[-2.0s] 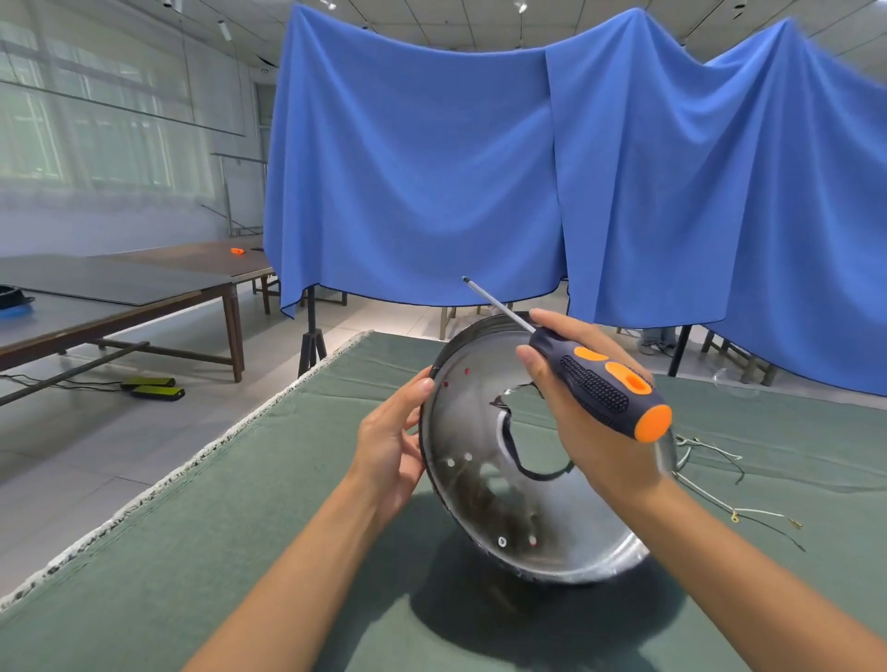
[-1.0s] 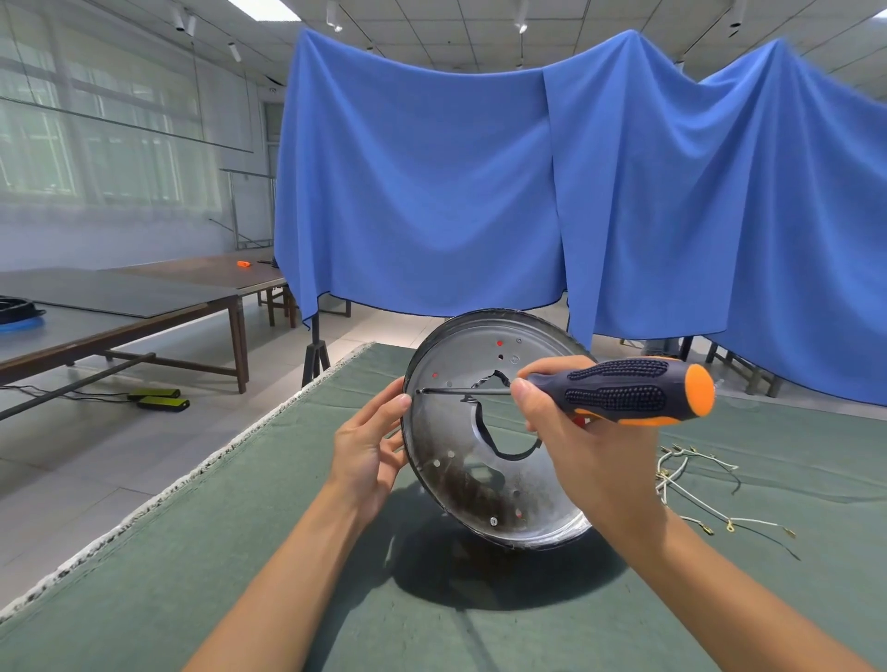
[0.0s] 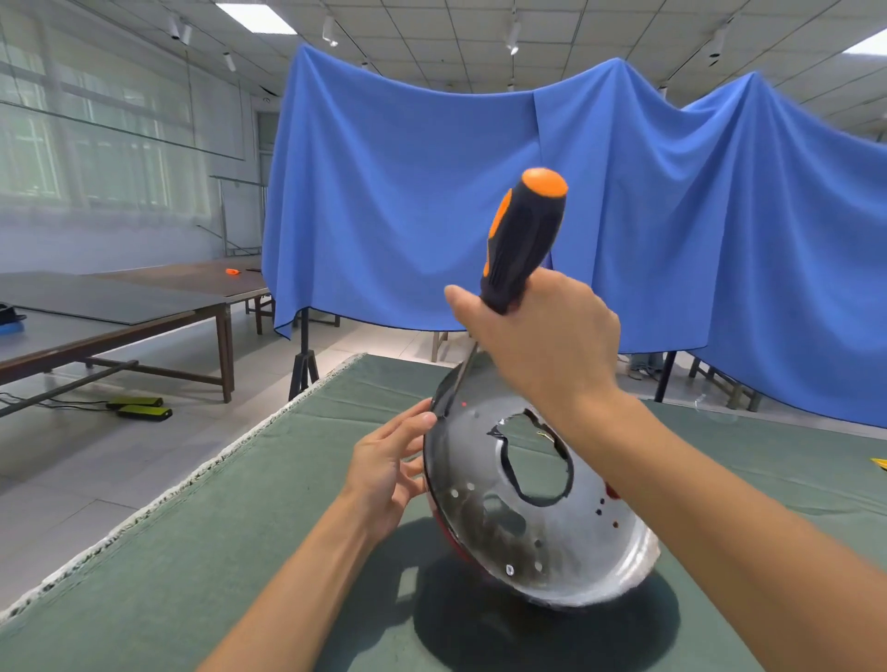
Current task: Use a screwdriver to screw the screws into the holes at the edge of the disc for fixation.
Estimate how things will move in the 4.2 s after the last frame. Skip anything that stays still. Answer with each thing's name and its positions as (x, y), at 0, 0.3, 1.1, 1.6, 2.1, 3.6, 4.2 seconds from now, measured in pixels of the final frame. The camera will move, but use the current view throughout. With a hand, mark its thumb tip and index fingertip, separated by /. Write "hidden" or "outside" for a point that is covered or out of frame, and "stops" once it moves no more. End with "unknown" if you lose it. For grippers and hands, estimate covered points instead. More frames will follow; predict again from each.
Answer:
metal disc with red base: (538, 478) (587, 554) (579, 601) (570, 588) stops
black and orange screwdriver: (513, 263) (508, 264) (527, 326) (557, 323) (512, 335) (541, 332) (540, 335)
small black screw: (462, 436) (485, 455) (496, 514) (500, 509) stops
left hand: (439, 423)/(443, 407) (480, 453)/(486, 462) (485, 484)/(493, 498) (513, 455)/(521, 468) (508, 460)/(518, 463) (503, 462)/(520, 463) (507, 467)/(521, 471)
right hand: (451, 285)/(504, 321) (452, 274)/(484, 327) (482, 341)/(511, 380) (520, 349)/(507, 354) (470, 372)/(496, 377) (521, 353)/(519, 346) (512, 356)/(526, 344)

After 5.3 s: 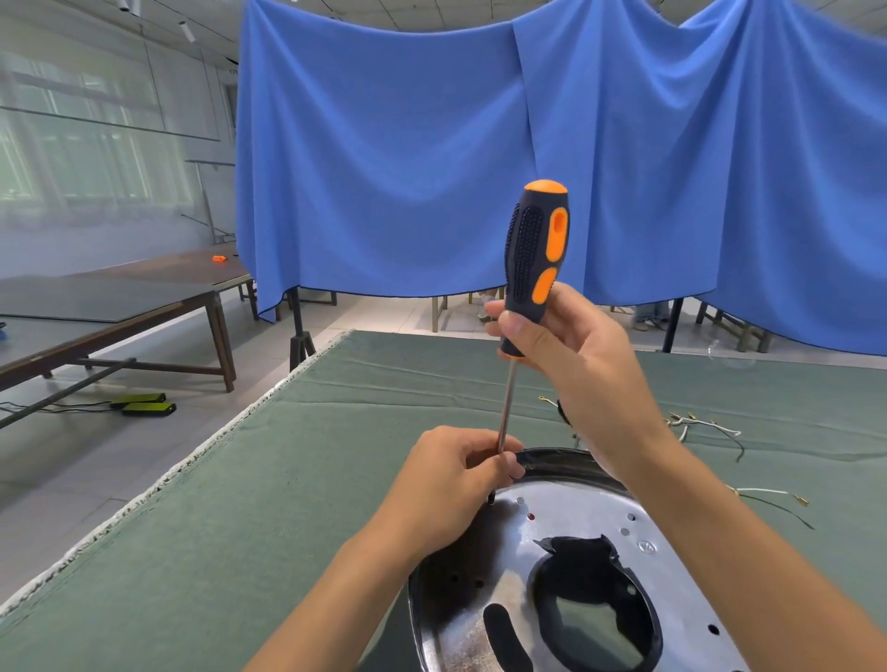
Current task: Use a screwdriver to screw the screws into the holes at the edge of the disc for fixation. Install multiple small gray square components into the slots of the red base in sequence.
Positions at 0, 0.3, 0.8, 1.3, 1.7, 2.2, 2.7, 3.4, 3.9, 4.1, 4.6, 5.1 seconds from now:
metal disc with red base: (582, 579) (582, 579) (582, 579) (582, 579) (582, 579) (582, 579) (599, 595) (581, 582) (451, 376) (428, 369) (476, 367) (450, 398)
black and orange screwdriver: (529, 291) (524, 285) (518, 287) (518, 285) (508, 283) (483, 263) (542, 362) (574, 448) (603, 526) stops
left hand: (505, 452)/(519, 449) (504, 454)/(521, 451) (503, 454)/(519, 453) (502, 452)/(516, 446) (512, 462)/(520, 456) (510, 446)/(520, 444) (477, 458)/(510, 452) (450, 482)/(456, 502) (371, 465)/(380, 452) (360, 473)/(367, 450) (395, 429)/(415, 416) (409, 382)/(337, 360)
right hand: (495, 321)/(497, 302) (471, 326)/(510, 321) (489, 317)/(517, 312) (476, 309)/(503, 314) (477, 315)/(494, 315) (477, 297)/(481, 315) (562, 374)/(573, 380) (635, 426)/(684, 481) (592, 357)/(557, 399) (524, 355)/(487, 385) (474, 391)/(489, 364) (479, 470)/(462, 448)

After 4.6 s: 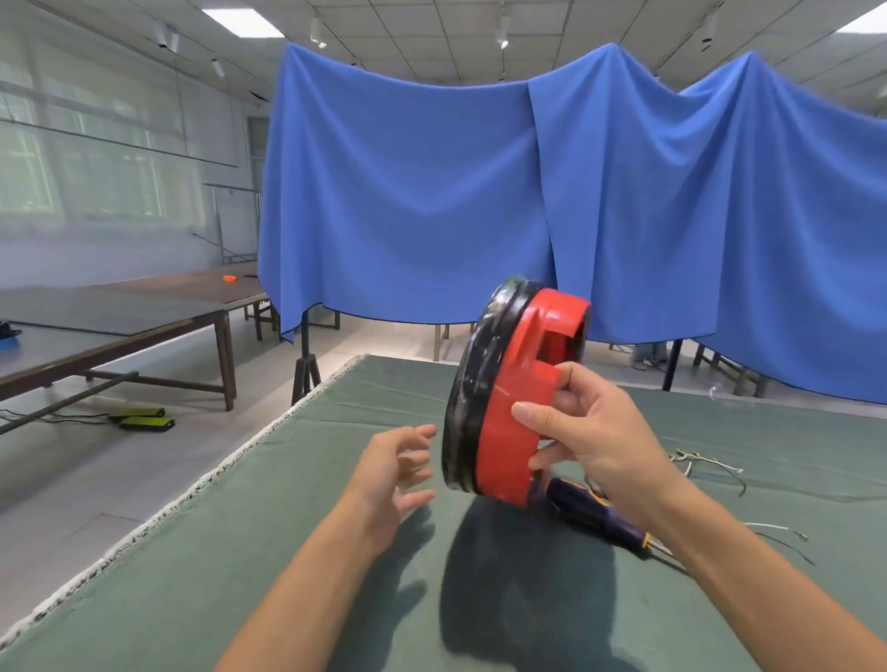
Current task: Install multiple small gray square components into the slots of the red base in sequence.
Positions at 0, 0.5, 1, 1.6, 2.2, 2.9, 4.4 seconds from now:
metal disc with red base: (513, 392) (480, 421) (476, 446) (467, 435) (453, 453) (469, 464) (475, 463)
left hand: (426, 448)/(443, 437) (445, 404)/(372, 381) (419, 425)/(397, 414) (411, 427)/(447, 442) (341, 428)/(384, 440) (387, 438)/(406, 452) (518, 481)/(524, 477)
right hand: (508, 414)/(521, 390) (503, 490)/(488, 469) (498, 517)/(508, 486) (473, 412)/(483, 417) (461, 455)/(501, 454) (487, 481)/(502, 470) (602, 461)/(607, 457)

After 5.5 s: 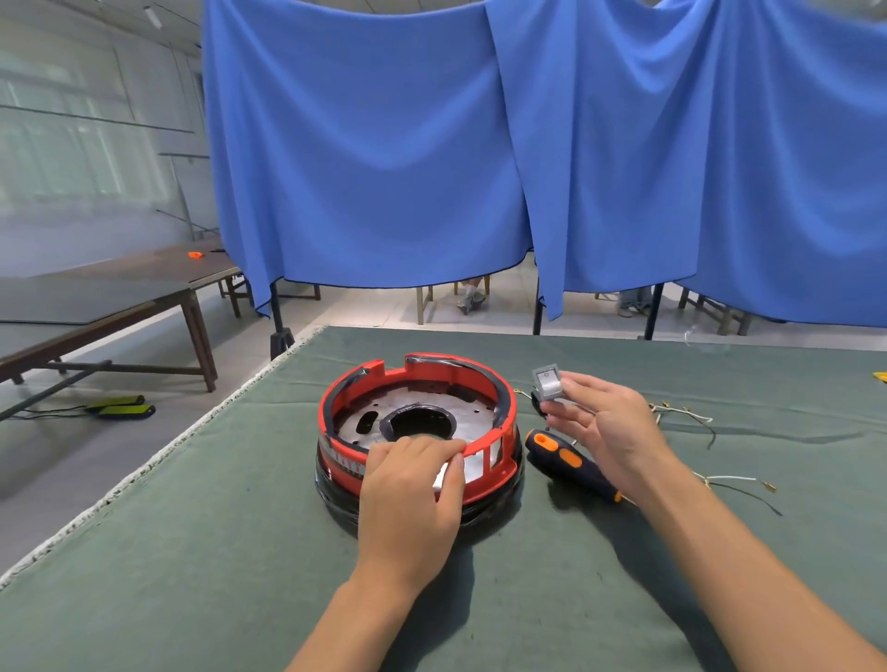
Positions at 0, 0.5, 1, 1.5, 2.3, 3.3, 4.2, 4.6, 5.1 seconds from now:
metal disc with red base: (419, 436) (419, 438) (421, 443) (401, 430) (398, 439) (402, 435) stops
small gray square component: (547, 382) (509, 411) (440, 462) (447, 488) (454, 475) (430, 499) (429, 503) (433, 503) (441, 495)
left hand: (461, 454)/(470, 451) (416, 465)/(439, 439) (373, 469)/(376, 435) (408, 452)/(411, 421) (405, 443)/(419, 422) (452, 465)/(445, 432) (444, 455)/(441, 429) (444, 452)/(441, 432) (445, 445)/(441, 436)
right hand: (558, 384)/(546, 380) (520, 401)/(500, 391) (474, 431)/(458, 411) (482, 450)/(474, 431) (489, 446)/(481, 419) (462, 476)/(454, 449) (453, 457)/(455, 467) (451, 452)/(462, 444) (445, 448)/(448, 433)

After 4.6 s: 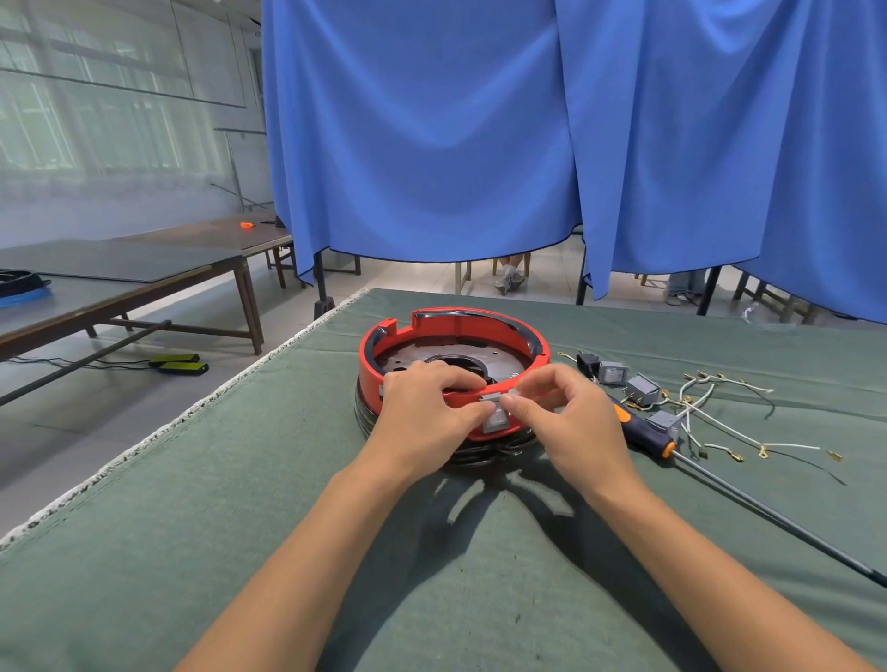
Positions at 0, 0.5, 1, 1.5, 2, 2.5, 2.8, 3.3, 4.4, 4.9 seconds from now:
metal disc with red base: (453, 381) (462, 378) (486, 379) (482, 381) (474, 380) (476, 378) (484, 375) stops
small gray square component: (495, 413) (508, 409) (522, 407) (510, 408) (493, 407) (534, 394) stops
small gray square component: (665, 423) (665, 423) (665, 423) (665, 423) (665, 423) (665, 423) hidden hidden (594, 389) (577, 397)
left hand: (494, 393)/(491, 375) (494, 388)/(491, 380) (489, 407)/(482, 388) (490, 398)/(484, 381) (483, 423)/(495, 381) (512, 404)/(504, 391) (528, 401)/(519, 391) (530, 402)/(519, 390) (504, 399)/(499, 383) (501, 405)/(494, 388)
right hand: (500, 394)/(512, 388) (494, 392)/(497, 379) (490, 414)/(496, 384) (492, 404)/(501, 385) (495, 424)/(501, 386) (544, 397)/(538, 372) (655, 406)/(677, 402) (652, 397)/(673, 389) (574, 403)/(587, 373) (557, 405)/(582, 386)

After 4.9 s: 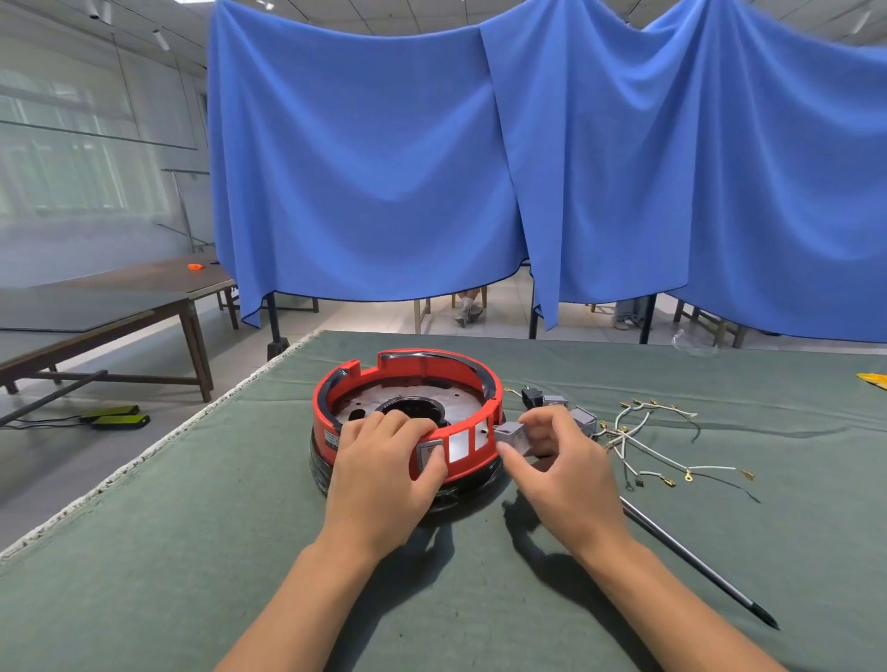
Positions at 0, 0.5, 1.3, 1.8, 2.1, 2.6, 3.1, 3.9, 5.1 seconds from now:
metal disc with red base: (407, 425) (407, 425) (410, 426) (410, 426) (407, 428) (406, 431) (415, 430) (413, 431) (426, 433)
small gray square component: (511, 438) (468, 458) (467, 453) (463, 452) (460, 457) (460, 462) (459, 454) (457, 457) hidden
small gray square component: (582, 421) (582, 421) (582, 421) (582, 421) (582, 421) (582, 421) (582, 421) hidden (563, 414)
left hand: (440, 450)/(434, 433) (433, 454)/(446, 432) (467, 449)/(452, 440) (457, 441)/(448, 437) (451, 438)/(450, 435) (457, 436)/(464, 430) (463, 464)/(454, 428) (458, 455)/(455, 436) (452, 456)/(450, 447)
right hand: (495, 446)/(517, 426) (457, 472)/(474, 441) (459, 462)/(474, 438) (451, 466)/(470, 449) (471, 440)/(475, 400) (462, 436)/(460, 426) (469, 463)/(463, 428) (515, 442)/(504, 410) (546, 423)/(570, 409)

